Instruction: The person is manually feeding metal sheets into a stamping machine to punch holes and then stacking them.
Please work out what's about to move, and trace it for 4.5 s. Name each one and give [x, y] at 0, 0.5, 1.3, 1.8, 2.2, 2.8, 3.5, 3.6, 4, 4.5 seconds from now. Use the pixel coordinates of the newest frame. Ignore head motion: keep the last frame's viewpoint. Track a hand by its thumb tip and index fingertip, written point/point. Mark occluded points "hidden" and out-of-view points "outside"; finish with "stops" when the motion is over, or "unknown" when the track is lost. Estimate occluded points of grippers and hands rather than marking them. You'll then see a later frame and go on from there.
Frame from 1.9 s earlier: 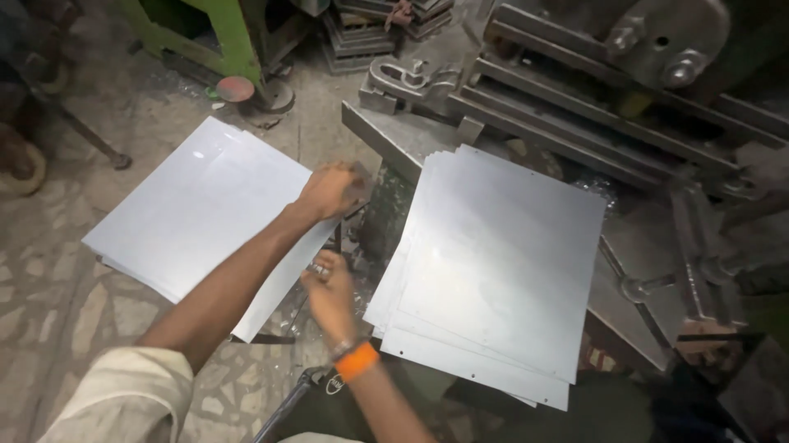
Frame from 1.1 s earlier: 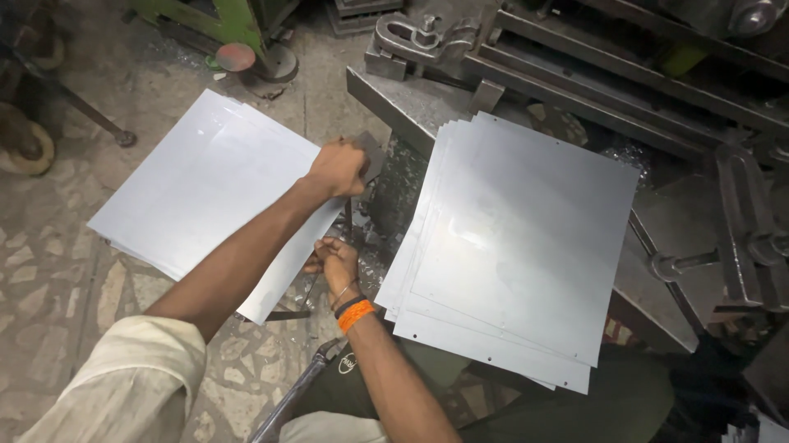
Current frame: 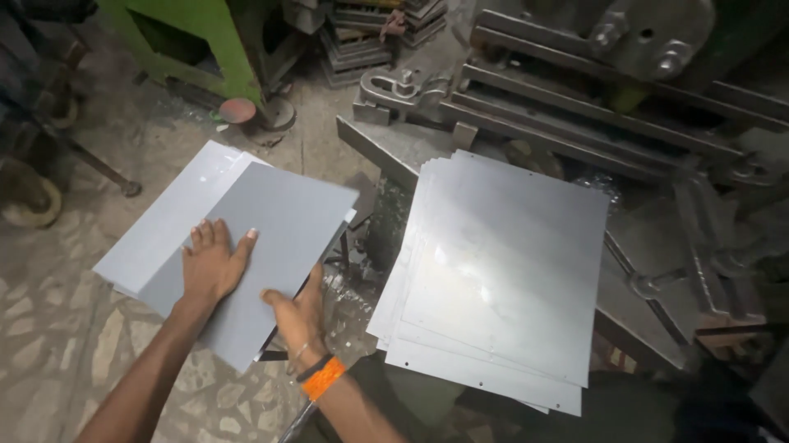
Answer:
silver metal sheet: [253, 258] [473, 240] [554, 202] [554, 199] [552, 204] [546, 212] [500, 308] [499, 302] [545, 230] [553, 212]
left hand: [255, 234]/[223, 227] [416, 218]/[413, 200] [519, 174]/[506, 158] [516, 170]/[509, 157] [512, 168]/[504, 153] [504, 169]/[496, 160] [422, 295]/[446, 291] [428, 275]/[441, 278] [505, 179]/[497, 175] [521, 168]/[506, 155]
right hand: [263, 293]/[305, 261] [557, 264]/[581, 251] [665, 244]/[661, 231] [643, 260]/[650, 233] [657, 250]/[653, 229] [652, 241]/[652, 227] [496, 266]/[522, 183] [540, 272]/[596, 200] [650, 290]/[650, 261] [659, 259]/[658, 246]

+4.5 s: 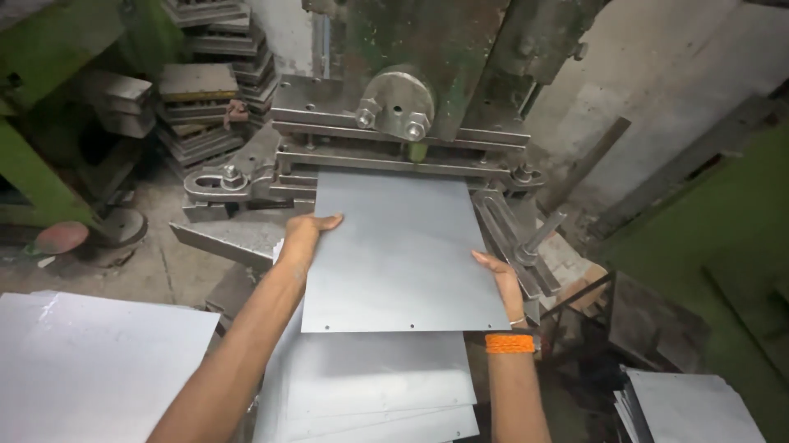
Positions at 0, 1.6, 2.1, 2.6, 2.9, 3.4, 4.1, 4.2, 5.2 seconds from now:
silver metal sheet: [398, 249] [377, 335] [373, 319] stops
silver metal sheet: [92, 372] [92, 372] [92, 372] [92, 372] [92, 372] [54, 428] [71, 394] [65, 391] [73, 392]
left hand: [343, 225]/[333, 217] [322, 303]/[270, 272] [251, 296]/[234, 289] [162, 324]/[142, 316] [112, 342]/[81, 326] [170, 387]/[123, 368] [204, 310]/[192, 288] [215, 297]/[209, 291] [101, 390]/[54, 376]
right hand: [481, 260]/[477, 250] [432, 333]/[443, 300] unknown

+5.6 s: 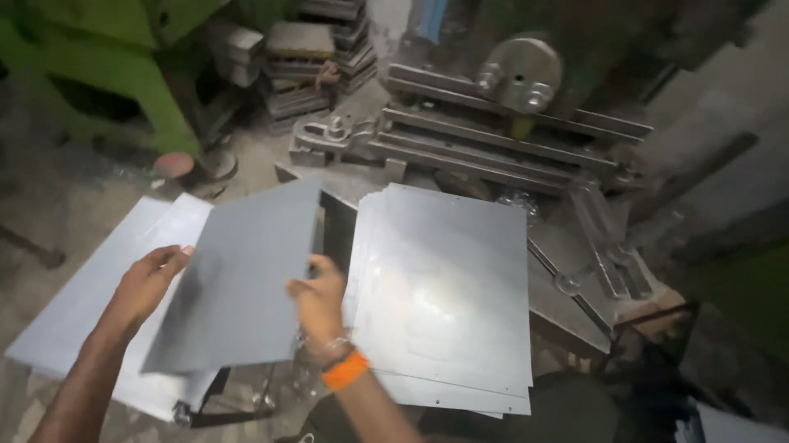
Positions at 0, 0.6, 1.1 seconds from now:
silver metal sheet: [244, 283] [477, 206] [483, 206]
left hand: [191, 259]/[177, 260] [428, 178]/[417, 161] [444, 177]/[431, 157]
right hand: [292, 290]/[300, 261] [550, 225]/[558, 217] [565, 236]/[563, 224]

